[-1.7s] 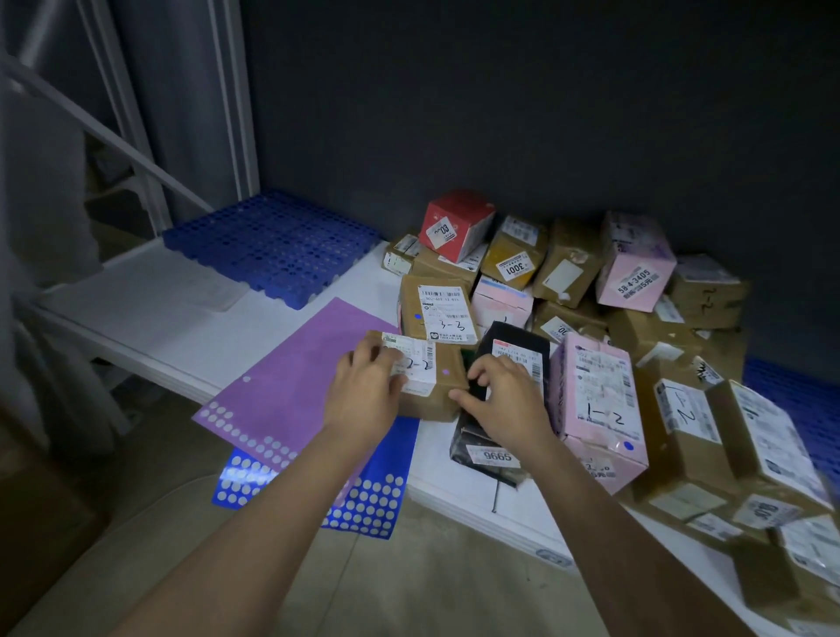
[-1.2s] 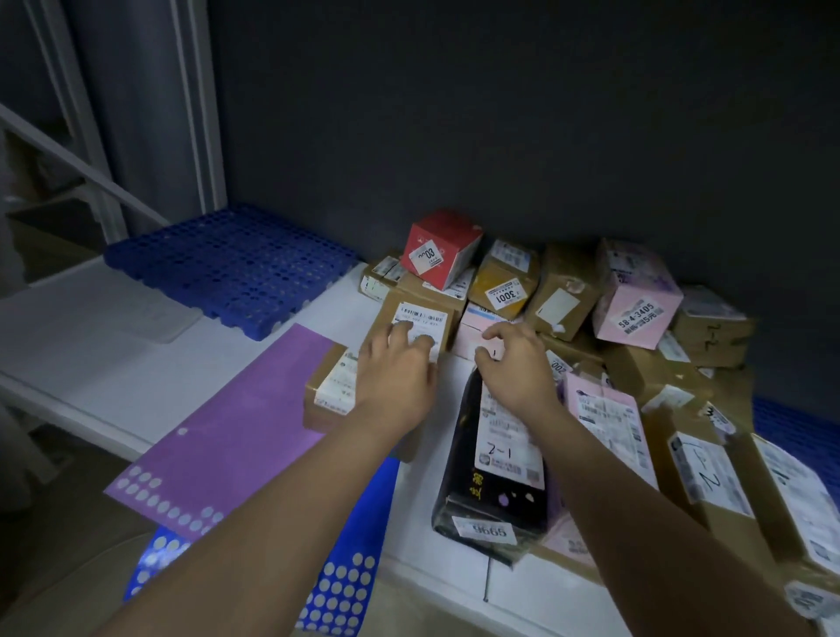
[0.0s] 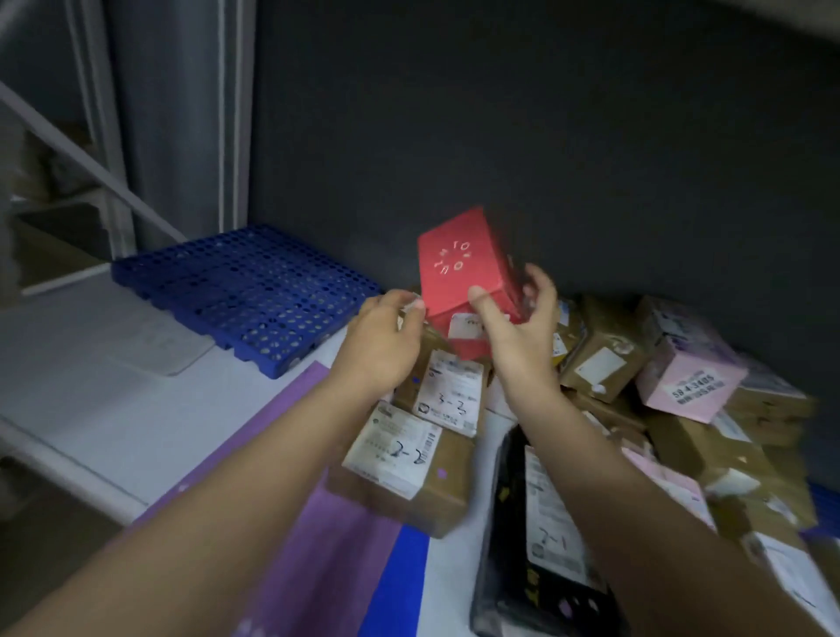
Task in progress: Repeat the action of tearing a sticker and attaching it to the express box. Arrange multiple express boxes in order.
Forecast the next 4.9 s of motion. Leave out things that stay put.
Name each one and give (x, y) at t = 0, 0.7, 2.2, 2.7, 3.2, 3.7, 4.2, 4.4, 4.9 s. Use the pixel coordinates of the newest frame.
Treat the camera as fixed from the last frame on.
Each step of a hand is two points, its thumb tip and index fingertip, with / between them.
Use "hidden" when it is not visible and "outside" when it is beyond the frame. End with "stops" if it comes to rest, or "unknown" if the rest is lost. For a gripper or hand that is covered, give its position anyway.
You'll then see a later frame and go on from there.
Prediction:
red box with white label: (467, 278) hidden (557, 581) outside outside (439, 597) (453, 627) (449, 608) (465, 621)
blue sticker sheet: (398, 588) (398, 588) (398, 588) (398, 588) (398, 588) (398, 588) (398, 588) outside (274, 632)
left hand: (421, 297)/(416, 289) outside/(460, 505) (486, 448)/(478, 488) outside outside/(421, 636) (418, 578)/(413, 557) outside outside outside
right hand: (475, 288)/(524, 262) outside/(820, 601) (600, 573)/(647, 452) outside outside/(487, 607) outside/(476, 576) outside/(461, 629) outside/(426, 620) outside

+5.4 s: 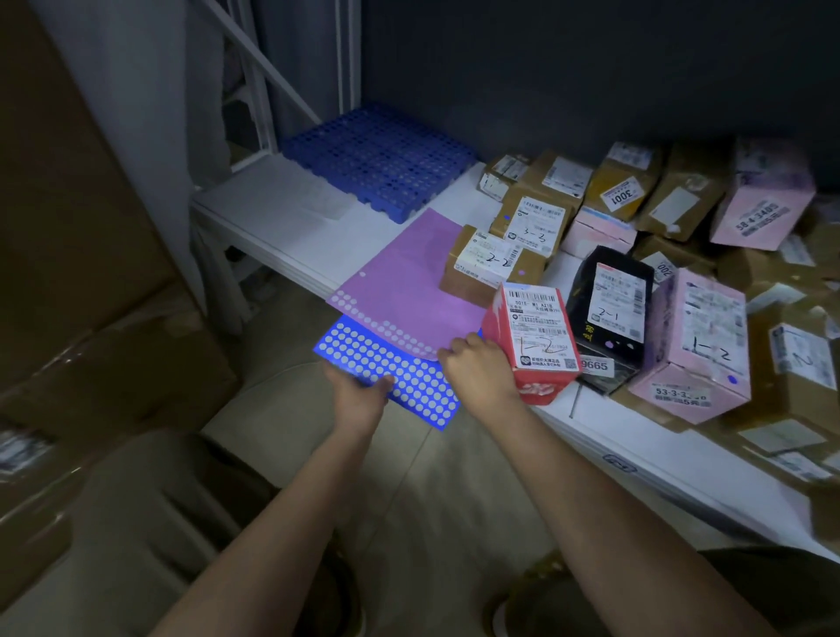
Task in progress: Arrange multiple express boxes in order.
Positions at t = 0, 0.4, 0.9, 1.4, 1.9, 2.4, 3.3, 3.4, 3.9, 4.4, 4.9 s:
red box with white label: (532, 341) (532, 341) (532, 341) (532, 341) (532, 341) (532, 341) (532, 341) (532, 341) (549, 349) stops
blue sticker sheet: (387, 372) (378, 364) (381, 368) (406, 374) (386, 364) (396, 360) (375, 359) stops
blue dot sticker: hidden hidden hidden hidden hidden hidden (534, 379) (549, 384) (616, 341) (583, 336) (577, 328)
left hand: (388, 380)/(344, 355) (391, 368)/(327, 371) (409, 402)/(348, 397) (422, 346)/(424, 322) (433, 384)/(433, 371) (436, 376)/(434, 373) (528, 373)/(519, 365) (543, 378)/(535, 369) (580, 380)/(542, 316) (570, 377)/(534, 309) (569, 375)/(538, 309)
right hand: (468, 402)/(462, 385) (459, 360)/(464, 358) (441, 389)/(460, 389) (453, 399)/(465, 389) (440, 393)/(456, 377) (443, 391)/(455, 372) (526, 374)/(526, 374) (537, 378)/(537, 375) (612, 338)/(606, 334) (580, 335)/(574, 333) (591, 331)/(592, 314)

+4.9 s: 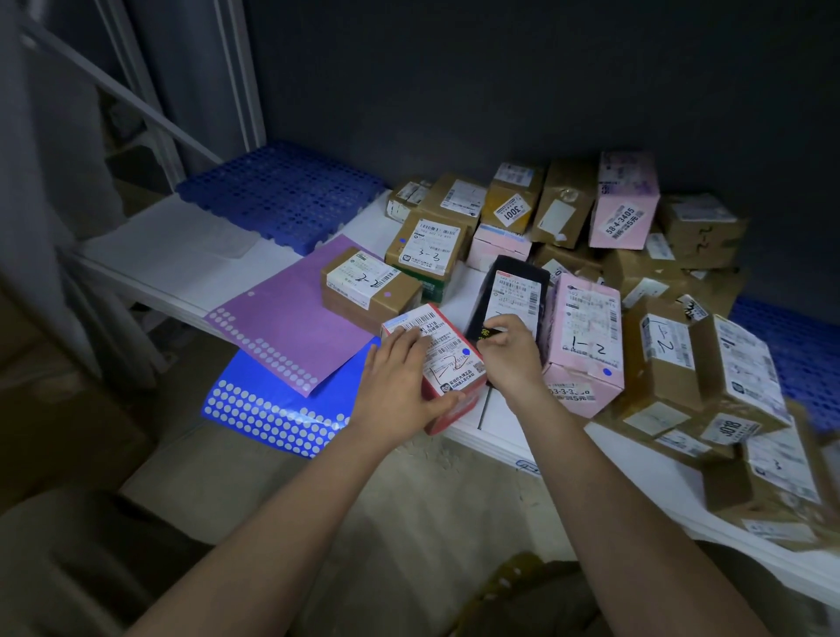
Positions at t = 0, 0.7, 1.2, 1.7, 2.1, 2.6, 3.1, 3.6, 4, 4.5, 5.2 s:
red box with white label: (438, 361) (429, 340) (419, 321) (404, 316) (384, 296) stops
pink contact lenses box: (625, 200) (625, 200) (625, 200) (625, 200) (625, 200) (631, 183) (538, 200) (438, 226) (403, 261) (427, 281) (430, 327)
left hand: (460, 388)/(427, 327) (444, 366)/(454, 319) (434, 338)/(428, 308) (437, 298)/(435, 277) (481, 248)/(478, 232) (539, 238)/(541, 229) (552, 164)/(532, 193) (413, 234)/(405, 218) (423, 244)/(396, 243) (395, 281)/(386, 265) (390, 338)/(374, 303)
right hand: (481, 342)/(481, 326) (533, 358)/(506, 346) (514, 358)/(504, 338) (510, 299)/(500, 295) (560, 218)/(604, 189) (599, 201)/(678, 181) (545, 286)/(570, 212) (486, 261)/(489, 257) (408, 345)/(471, 250) (429, 356)/(495, 282) (459, 379)/(499, 324)

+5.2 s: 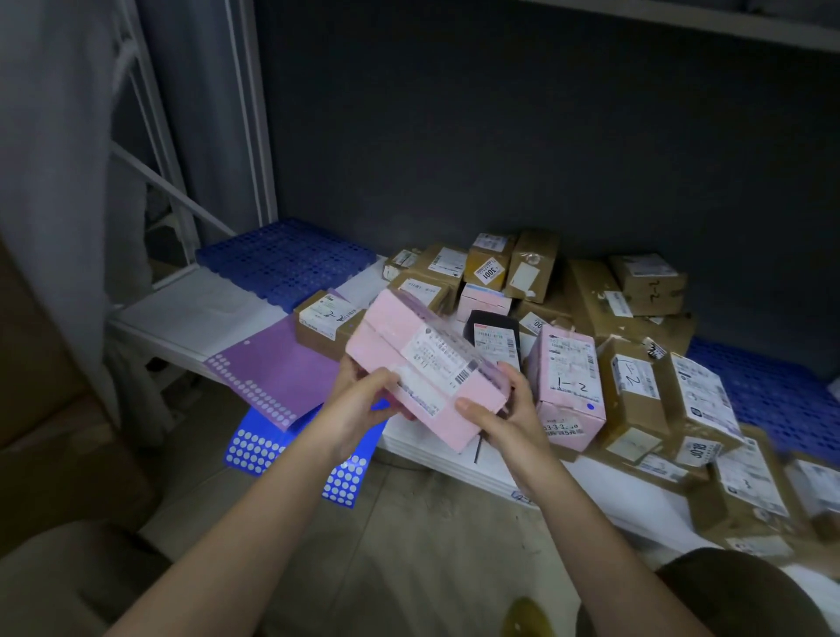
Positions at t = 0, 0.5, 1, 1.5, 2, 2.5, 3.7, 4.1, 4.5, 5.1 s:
pink contact lenses box: (428, 368) (482, 435) (462, 413) (460, 404) stops
purple sticker sheet: (273, 370) (273, 370) (273, 370) (273, 370) (276, 368) (290, 379) stops
left hand: (396, 376)/(381, 349) (429, 409)/(418, 411) (416, 394)/(407, 405) (319, 419)/(315, 407) (244, 387)/(241, 391) (269, 403)/(268, 400) (276, 401)/(255, 400) (410, 404)/(413, 388) (471, 404)/(468, 404) (476, 405)/(468, 401)
right hand: (454, 407)/(485, 362) (505, 491)/(536, 428) (488, 454)/(509, 417) (411, 446)/(410, 422) (291, 444)/(276, 404) (291, 407)/(297, 416) (333, 394)/(326, 395) (487, 426)/(485, 420) (509, 411)/(508, 407) (525, 430)/(504, 420)

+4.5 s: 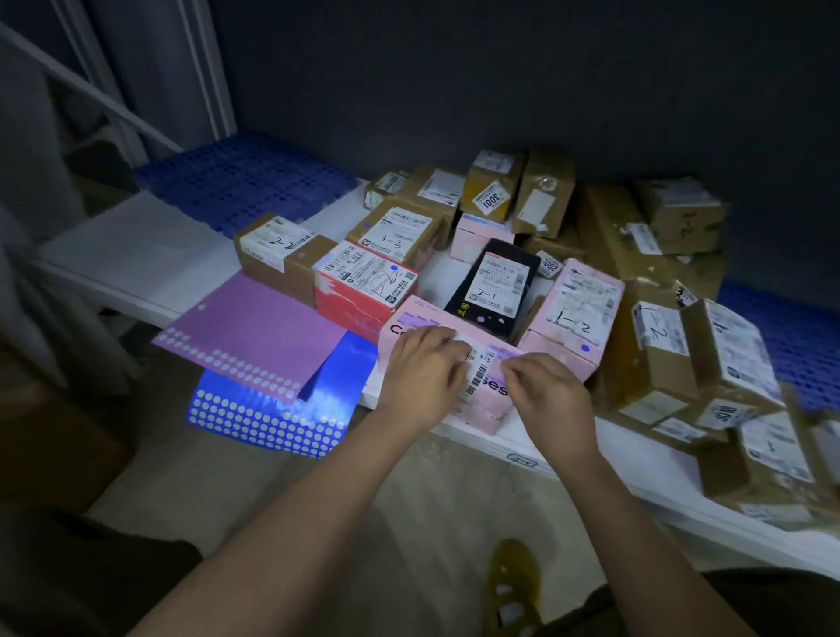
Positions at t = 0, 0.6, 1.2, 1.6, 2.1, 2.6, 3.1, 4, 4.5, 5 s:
pink contact lenses box: (449, 364) (454, 362) (461, 381) stops
brown box with torn label: (681, 214) (681, 214) (681, 214) (681, 214) (679, 201) (694, 181) (614, 166) (498, 241) (489, 248) (474, 270)
left hand: (465, 364)/(462, 361) (472, 365)/(462, 358) (481, 304)/(484, 293) (560, 265)/(559, 246) (643, 234)/(629, 220) (630, 222)/(617, 206) (606, 154)/(569, 182) (450, 241)/(451, 230) (489, 247)/(486, 252) (448, 273)/(429, 276)
right hand: (510, 371)/(509, 366) (529, 392)/(504, 381) (550, 295)/(537, 287) (634, 245)/(622, 238) (650, 219)/(713, 198) (659, 201)/(751, 168) (588, 221)/(715, 146) (511, 287)/(578, 240) (448, 350)/(597, 219) (544, 302)/(521, 285)

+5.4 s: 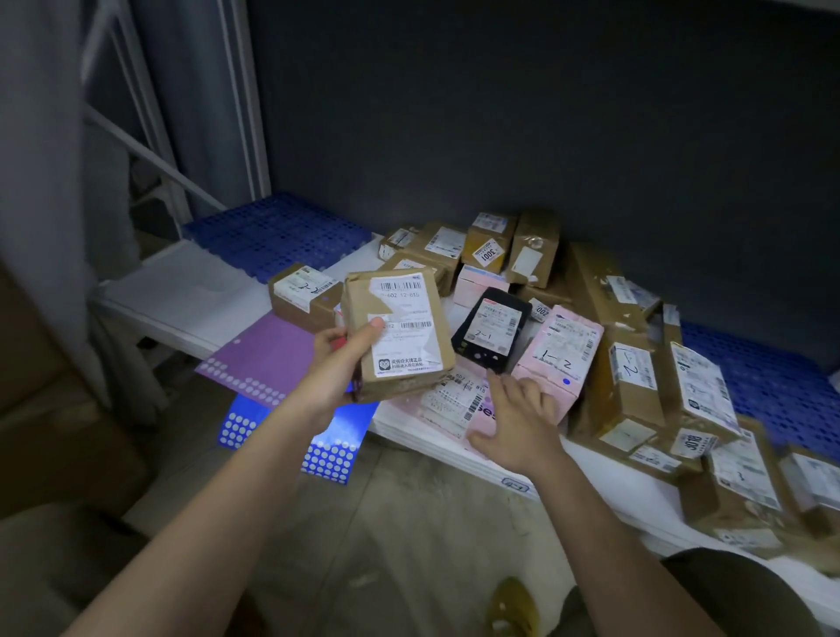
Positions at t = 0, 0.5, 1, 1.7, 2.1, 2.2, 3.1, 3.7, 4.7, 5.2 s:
pink contact lenses box: (453, 401) (486, 377) (455, 266) stops
brown box with torn label: (396, 331) (374, 309) (360, 308) (444, 415) (435, 402) (434, 399) (459, 403) stops
purple sticker sheet: (262, 357) (262, 357) (262, 357) (262, 357) (262, 357) (262, 357) (289, 360) (283, 358) (265, 360) (260, 352)
left hand: (377, 321)/(355, 330) (354, 305)/(333, 321) (336, 297)/(315, 310) (423, 377)/(419, 408) (396, 362)/(408, 383) (378, 367)/(387, 376) (249, 384)/(236, 384) (237, 379)/(220, 372) (233, 380)/(211, 373) (312, 369)/(308, 359)
right hand: (466, 424)/(492, 362) (492, 421)/(537, 358) (445, 284)/(493, 260) (452, 440)/(469, 396) (433, 417)/(463, 381) (428, 413)/(457, 383) (254, 378)/(253, 379) (246, 374)/(250, 382) (261, 359)/(258, 363) (371, 352)/(366, 352)

